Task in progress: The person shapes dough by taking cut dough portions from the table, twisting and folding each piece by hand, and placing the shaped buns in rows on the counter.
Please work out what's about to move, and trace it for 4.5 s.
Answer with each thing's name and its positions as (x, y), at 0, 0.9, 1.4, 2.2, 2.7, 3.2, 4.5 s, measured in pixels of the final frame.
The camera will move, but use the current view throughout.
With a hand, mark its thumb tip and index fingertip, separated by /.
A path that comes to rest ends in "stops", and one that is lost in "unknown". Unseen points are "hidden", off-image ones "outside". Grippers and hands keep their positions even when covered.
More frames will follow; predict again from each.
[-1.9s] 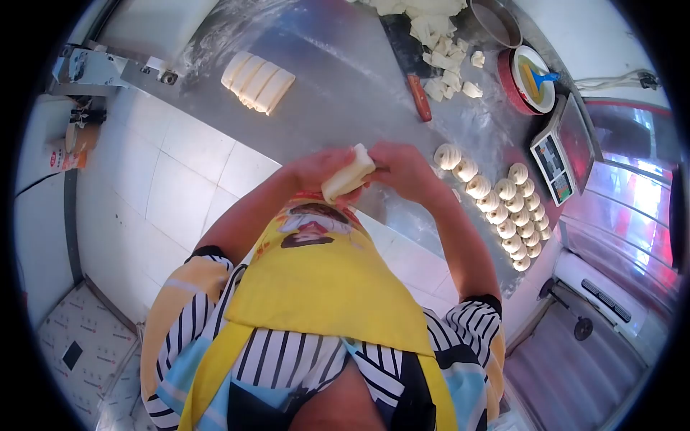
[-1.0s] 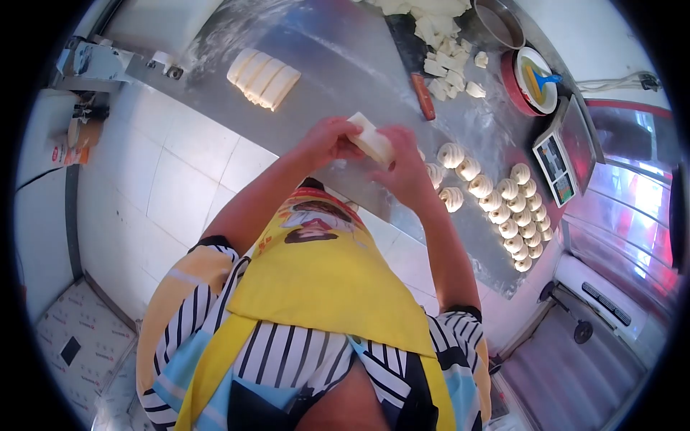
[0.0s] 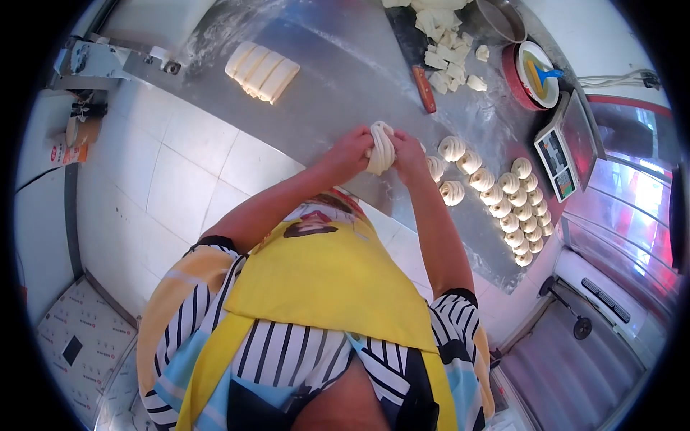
layered dough portion: (379, 148) (354, 156) (354, 155) (372, 139) (385, 127) stops
layered dough portion: (278, 81) (278, 81) (278, 81) (278, 81) (305, 78) (328, 153) (295, 149)
left hand: (369, 153)/(375, 142) (345, 152)/(347, 143) (343, 151)/(344, 143) (318, 136)/(320, 127) (304, 82)/(322, 78) (324, 117)/(348, 158) (311, 141)/(311, 154)
right hand: (385, 131)/(382, 131) (362, 160)/(368, 155) (364, 159)/(369, 155) (304, 74)/(317, 65) (308, 90)/(324, 78) (353, 163)/(346, 124) (362, 114)/(361, 106)

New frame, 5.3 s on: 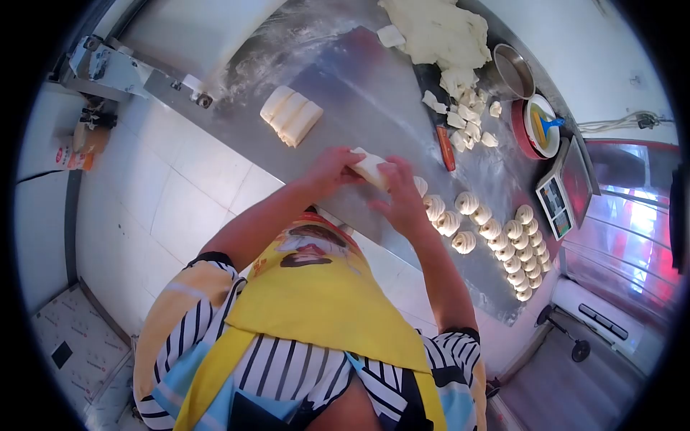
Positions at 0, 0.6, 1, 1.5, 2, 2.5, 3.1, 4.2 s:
layered dough portion: (372, 169) (360, 179) (370, 186) (365, 185) (358, 194) (379, 182) hidden hidden
layered dough portion: (302, 123) (302, 123) (302, 123) (302, 123) (302, 123) (302, 123) (300, 123) (347, 190)
left hand: (362, 153)/(365, 156) (354, 170)/(359, 160) (363, 190)/(368, 178) (361, 188)/(361, 180) (349, 191)/(352, 183) (368, 177)/(370, 168) (324, 175)/(328, 170) (343, 156)/(365, 194)
right hand: (379, 185)/(385, 164) (368, 200)/(367, 180) (374, 171)/(373, 167) (375, 182)/(366, 186) (365, 197)/(370, 192) (388, 190)/(392, 183) (310, 115)/(325, 105) (371, 187)/(363, 163)

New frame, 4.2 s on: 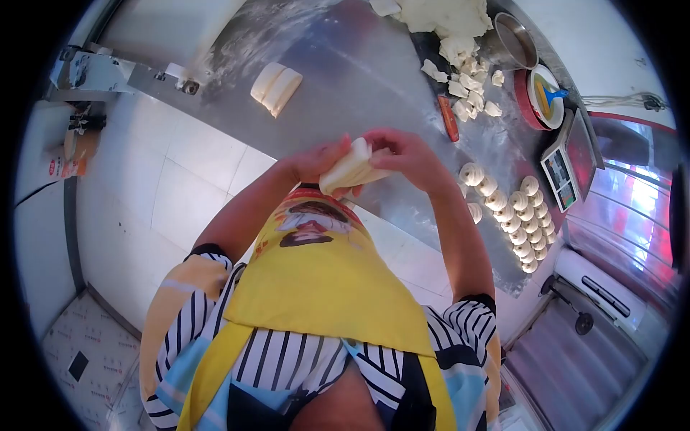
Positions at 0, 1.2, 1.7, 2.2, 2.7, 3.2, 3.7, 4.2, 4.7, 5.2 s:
layered dough portion: (349, 168) (363, 164) (361, 136) (352, 146) (357, 156) (367, 165) (357, 165) stops
left hand: (342, 132)/(368, 170) (368, 148)/(384, 151) (355, 122)/(358, 116) (345, 139)/(348, 136) (351, 151)/(354, 144) (353, 160)/(357, 147) (350, 166)/(352, 156) (352, 162)/(355, 151) (349, 162)/(352, 154) (347, 161)/(349, 151)
right hand: (374, 164)/(364, 138) (478, 73)/(479, 68) (364, 148)/(369, 132) (364, 156)/(369, 145) (371, 171)/(367, 155) (370, 145)/(369, 144) (369, 162)/(358, 166) (365, 172)/(364, 162) (368, 171)/(371, 162) (368, 169)/(372, 162)

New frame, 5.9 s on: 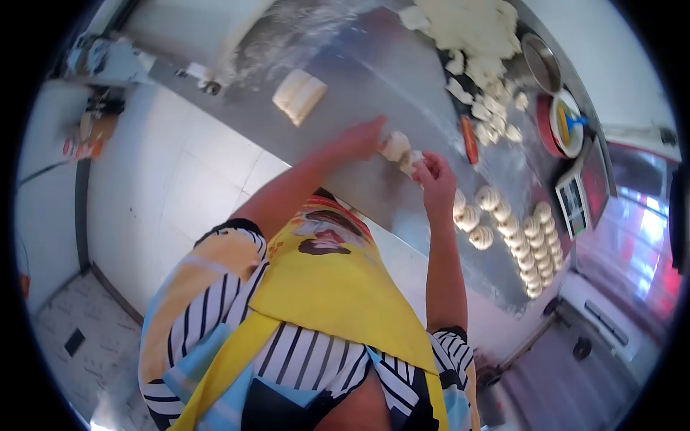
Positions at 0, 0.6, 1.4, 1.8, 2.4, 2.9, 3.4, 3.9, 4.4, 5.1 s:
layered dough portion: (306, 100) (302, 104) (343, 191) (342, 187) (326, 149) (352, 99) (343, 115) (338, 128) (352, 142) (339, 152)
left hand: (379, 142)/(382, 127) (323, 132)/(332, 124) (341, 158)/(361, 196) (350, 158)/(361, 184) (331, 134)/(343, 150) (346, 85)/(360, 86) (340, 107)/(341, 114) (332, 120)/(339, 116) (339, 144)/(350, 131) (332, 149)/(333, 139)
right hand: (413, 163)/(417, 153) (303, 101)/(320, 89) (367, 187)/(360, 159) (367, 191)/(363, 163) (470, 93)/(464, 93) (371, 112)/(378, 100) (346, 133)/(352, 112) (336, 151)/(339, 127) (359, 127)/(356, 128) (345, 155)/(348, 155)

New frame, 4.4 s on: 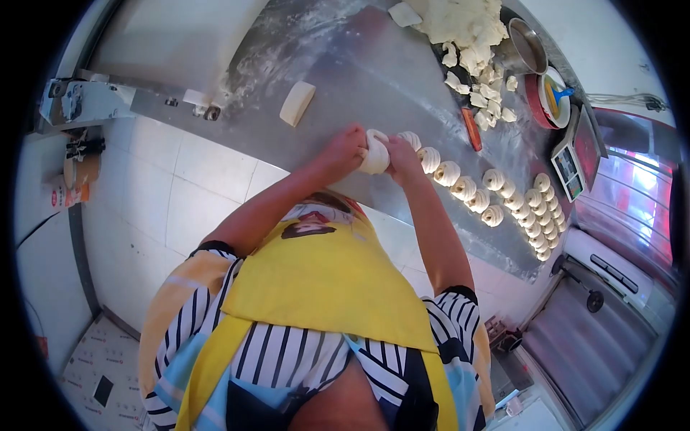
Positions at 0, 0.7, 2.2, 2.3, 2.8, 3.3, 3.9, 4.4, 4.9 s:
layered dough portion: (374, 152) (357, 160) (372, 129) stops
layered dough portion: (296, 103) (296, 103) (296, 103) (296, 104) (320, 101) (352, 174) (344, 200) (348, 126) (354, 148)
left hand: (362, 155)/(372, 142) (348, 158)/(347, 148) (339, 147)/(342, 135) (327, 157)/(330, 149) (312, 106)/(330, 99) (355, 147)/(375, 167) (359, 177)/(362, 190) (337, 115)/(344, 116) (339, 133)/(343, 125)
right hand: (377, 136)/(372, 136) (364, 163)/(365, 161) (349, 106)/(358, 96) (313, 99)/(327, 86) (317, 120)/(330, 102) (376, 172)/(367, 144) (425, 97)/(420, 90) (356, 137)/(359, 124) (358, 148)/(360, 141)

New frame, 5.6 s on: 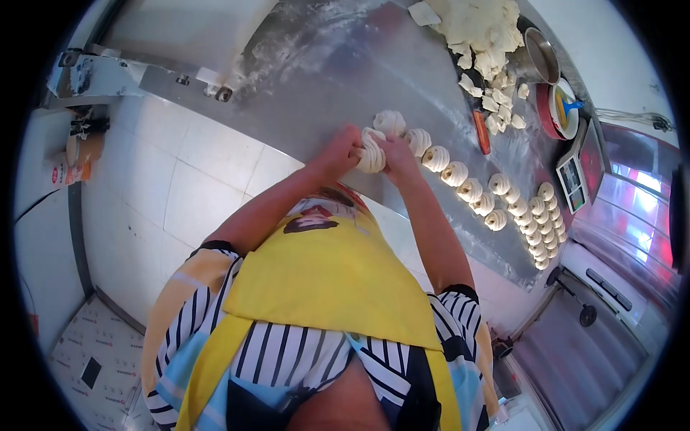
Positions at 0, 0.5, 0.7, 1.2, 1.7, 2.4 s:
layered dough portion: (370, 151) (353, 146) (352, 146) (352, 151) (354, 150) (381, 117)
left hand: (359, 153)/(368, 143) (347, 145)/(348, 135) (344, 145)/(343, 136) (343, 152)/(350, 141) (340, 147)/(345, 135) (365, 114)/(370, 105)
right hand: (372, 135)/(370, 137) (366, 141)/(359, 145) (360, 148)/(360, 149) (359, 157)/(363, 149) (361, 154)/(366, 145) (395, 142)/(405, 117)

